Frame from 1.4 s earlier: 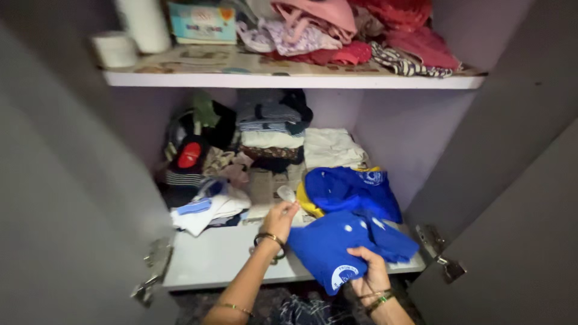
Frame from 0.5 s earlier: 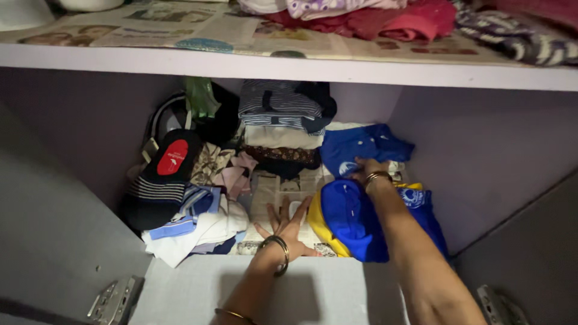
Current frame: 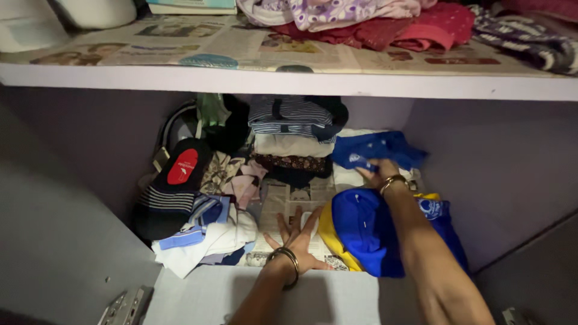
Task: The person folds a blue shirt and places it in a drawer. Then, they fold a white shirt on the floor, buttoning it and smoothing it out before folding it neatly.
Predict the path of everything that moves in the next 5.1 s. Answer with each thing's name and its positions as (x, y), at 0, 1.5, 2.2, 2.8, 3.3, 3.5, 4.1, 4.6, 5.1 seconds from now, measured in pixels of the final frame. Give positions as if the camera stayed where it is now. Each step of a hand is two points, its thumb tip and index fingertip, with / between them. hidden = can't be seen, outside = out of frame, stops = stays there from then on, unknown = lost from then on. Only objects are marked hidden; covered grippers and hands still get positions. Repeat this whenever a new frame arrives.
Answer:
blue polo shirt with white logo: (375, 150) (391, 171) hidden hidden hidden hidden hidden hidden hidden
left hand: (332, 273)/(317, 209) outside/(483, 310) unknown
right hand: (366, 152)/(362, 152) outside unknown

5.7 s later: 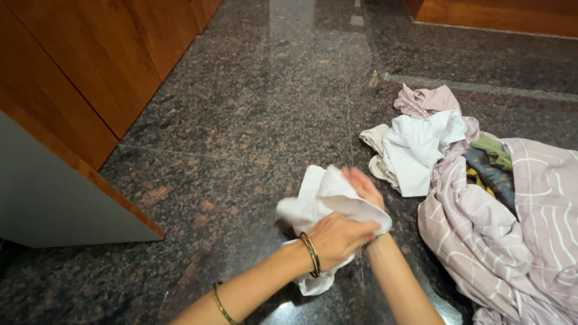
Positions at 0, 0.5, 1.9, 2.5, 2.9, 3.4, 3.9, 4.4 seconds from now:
white short-sleeved button-up shirt: (323, 208) (366, 170) (323, 213) (325, 214) (345, 208) (331, 197) (292, 212) (334, 216)
left hand: (367, 238)/(372, 231) (368, 216)/(386, 204) (283, 151)/(286, 156) (311, 169)/(318, 171) (392, 250)/(399, 250) (291, 133)/(291, 139) (305, 157)/(308, 161) (301, 171)/(300, 166)
right hand: (355, 179)/(352, 169) (370, 178)/(357, 170) (414, 179)/(416, 147) (346, 206)/(339, 202) (334, 208)/(334, 205) (339, 204)/(350, 203) (322, 209)/(336, 162) (368, 168)/(359, 161)

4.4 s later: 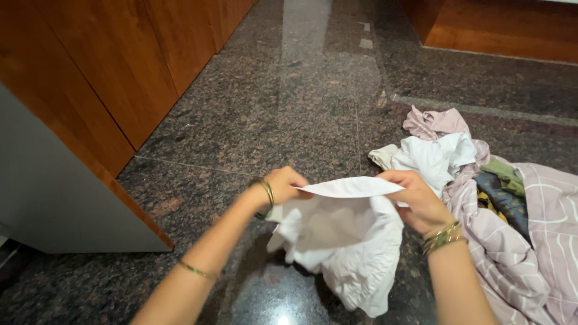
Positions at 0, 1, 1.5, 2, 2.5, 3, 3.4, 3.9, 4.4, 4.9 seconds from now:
white short-sleeved button-up shirt: (343, 235) (329, 143) (313, 204) (314, 204) (314, 203) (311, 203) (311, 195) (321, 231) stops
left hand: (311, 189)/(310, 183) (281, 107)/(297, 86) (271, 259)/(265, 252) (276, 256)/(286, 244) (308, 260)/(303, 254) (304, 270)/(310, 259) (280, 233)/(285, 225) (285, 196)/(289, 199) (289, 233)/(290, 214) (279, 202)/(275, 195)
right hand: (378, 188)/(369, 180) (430, 146)/(428, 127) (368, 266)/(369, 267) (362, 267)/(358, 255) (327, 265)/(329, 256) (321, 275)/(323, 263) (363, 249)/(358, 237) (371, 225)/(368, 228) (382, 224)/(376, 224) (389, 240)/(385, 232)

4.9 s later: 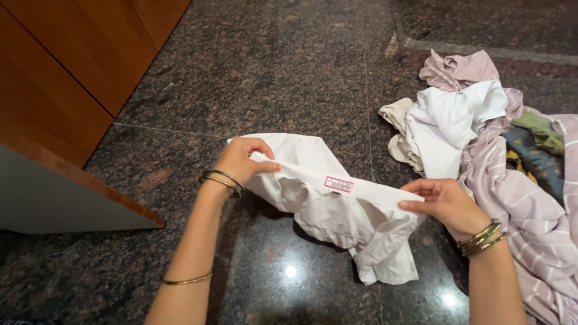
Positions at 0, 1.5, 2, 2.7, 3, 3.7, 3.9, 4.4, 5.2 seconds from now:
white short-sleeved button-up shirt: (330, 199) (310, 236) stops
left hand: (278, 169)/(272, 162) (294, 174)/(291, 172) (316, 228)/(313, 223) (320, 220)/(313, 216) (303, 190)/(300, 182) (310, 230)/(310, 214) (312, 227)/(320, 214) (314, 236)/(315, 233) (313, 231)/(315, 232)
right hand: (403, 206)/(398, 197) (362, 187)/(368, 183) (326, 226)/(330, 225) (326, 219)/(326, 222) (353, 197)/(354, 197) (333, 223)/(334, 219) (322, 229)/(329, 225) (326, 231)/(327, 236) (320, 236)/(323, 241)

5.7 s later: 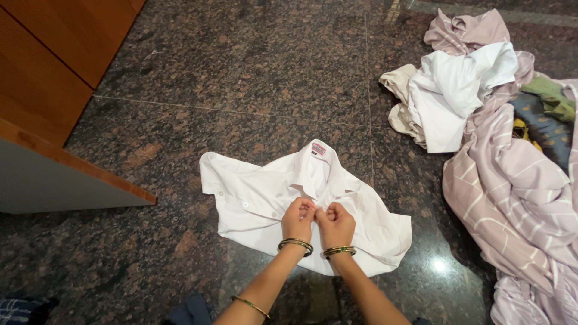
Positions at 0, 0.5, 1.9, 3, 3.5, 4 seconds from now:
left hand: (313, 210)/(312, 209) (314, 210)/(311, 207) (309, 204)/(313, 204) (310, 203)/(308, 211) (296, 183)/(288, 196) (274, 167)/(266, 167)
right hand: (320, 208)/(325, 215) (319, 210)/(322, 216) (315, 209)/(316, 210) (317, 208)/(317, 206) (282, 298)/(279, 287) outside

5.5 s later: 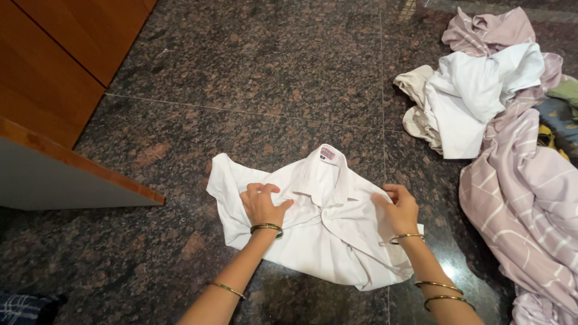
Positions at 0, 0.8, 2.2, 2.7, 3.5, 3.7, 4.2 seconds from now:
white short-sleeved button-up shirt: (318, 221) (327, 208) (329, 138) (337, 156) (307, 158) (307, 168) (310, 165)
left hand: (292, 203)/(279, 192) (294, 183)/(282, 180) (206, 31)/(222, 38) (220, 57)/(239, 37) (287, 200)/(292, 188) (292, 221)/(302, 207) (315, 241)/(317, 239)
right hand: (376, 196)/(383, 191) (389, 164)/(390, 165) (504, 74)/(506, 73) (474, 63)/(465, 53) (339, 201)/(340, 195) (327, 215)/(335, 199) (339, 215)/(340, 203)

